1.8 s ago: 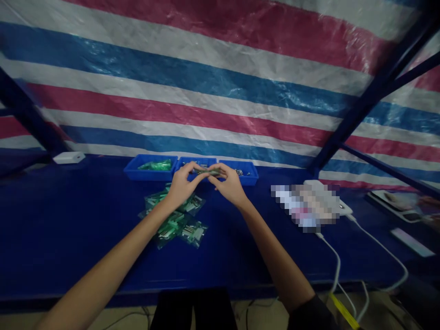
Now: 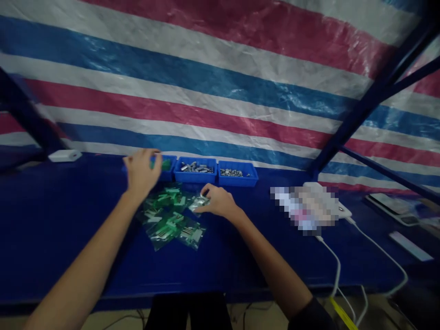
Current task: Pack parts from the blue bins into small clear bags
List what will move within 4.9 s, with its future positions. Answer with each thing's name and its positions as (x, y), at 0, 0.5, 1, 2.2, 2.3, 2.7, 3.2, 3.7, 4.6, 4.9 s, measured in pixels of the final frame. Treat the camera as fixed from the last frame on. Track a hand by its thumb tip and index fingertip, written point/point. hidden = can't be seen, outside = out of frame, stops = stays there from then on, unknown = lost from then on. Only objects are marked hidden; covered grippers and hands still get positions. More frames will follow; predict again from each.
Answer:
small clear green bag of parts: (199, 203) (200, 175) (123, 145) hidden hidden hidden hidden hidden hidden hidden
small clear green bag of parts: hidden hidden (180, 200) (180, 200) (180, 200) (188, 200) (191, 196) (203, 187) (151, 166) (155, 166)
left hand: (160, 157)/(161, 154) (202, 178)/(199, 175) (124, 151)/(117, 144) unknown
right hand: (194, 213)/(201, 195) (204, 177)/(211, 175) (196, 189)/(196, 187) (180, 223)/(183, 194) (179, 227)/(182, 196) (187, 206)/(187, 197) (193, 203)/(197, 197) (213, 182)/(206, 185) (202, 181)/(199, 175) (203, 181)/(199, 175)

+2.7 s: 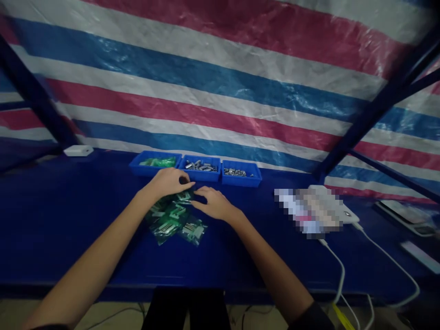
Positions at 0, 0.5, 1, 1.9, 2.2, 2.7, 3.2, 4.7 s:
small clear green bag of parts: (192, 197) (195, 193) (207, 184) (158, 163) (162, 163) hidden hidden hidden
small clear green bag of parts: hidden hidden hidden (172, 189) (172, 189) (172, 189) (176, 191) (205, 172)
left hand: (194, 183)/(188, 186) (198, 198)/(194, 188) (200, 181)/(204, 186) (164, 159)/(163, 159) (167, 164)/(166, 164) (170, 165)/(169, 168) (183, 191)/(175, 187) (205, 177)/(196, 177)
right hand: (191, 203)/(191, 194) (197, 200)/(201, 195) (217, 180)/(210, 183) (206, 179)/(204, 173) (207, 179)/(204, 173) (204, 182)/(201, 179) (207, 182)/(204, 180) (205, 172)/(202, 167)

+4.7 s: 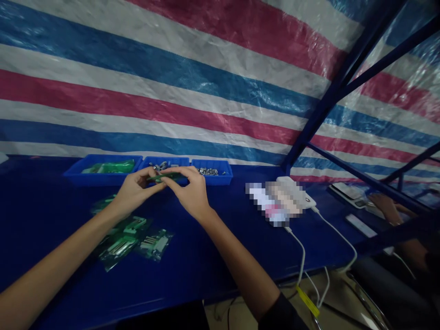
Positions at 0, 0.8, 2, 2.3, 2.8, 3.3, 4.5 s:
small clear green bag of parts: (164, 178) (131, 153) hidden hidden hidden hidden hidden
small clear green bag of parts: (154, 244) (154, 244) (154, 244) (154, 244) (168, 224) (180, 189) (95, 154)
left hand: (165, 183)/(154, 184) (124, 159)/(120, 165) (95, 169)/(98, 180) (101, 165)/(99, 164) (147, 203)/(129, 201) (174, 188)/(170, 191) (83, 157)/(85, 151)
right hand: (162, 177)/(159, 172) (173, 177)/(181, 161) (166, 186)/(163, 182) (155, 205)/(155, 200) (164, 234)/(170, 213) (178, 191)/(174, 180) (168, 179)/(176, 168)

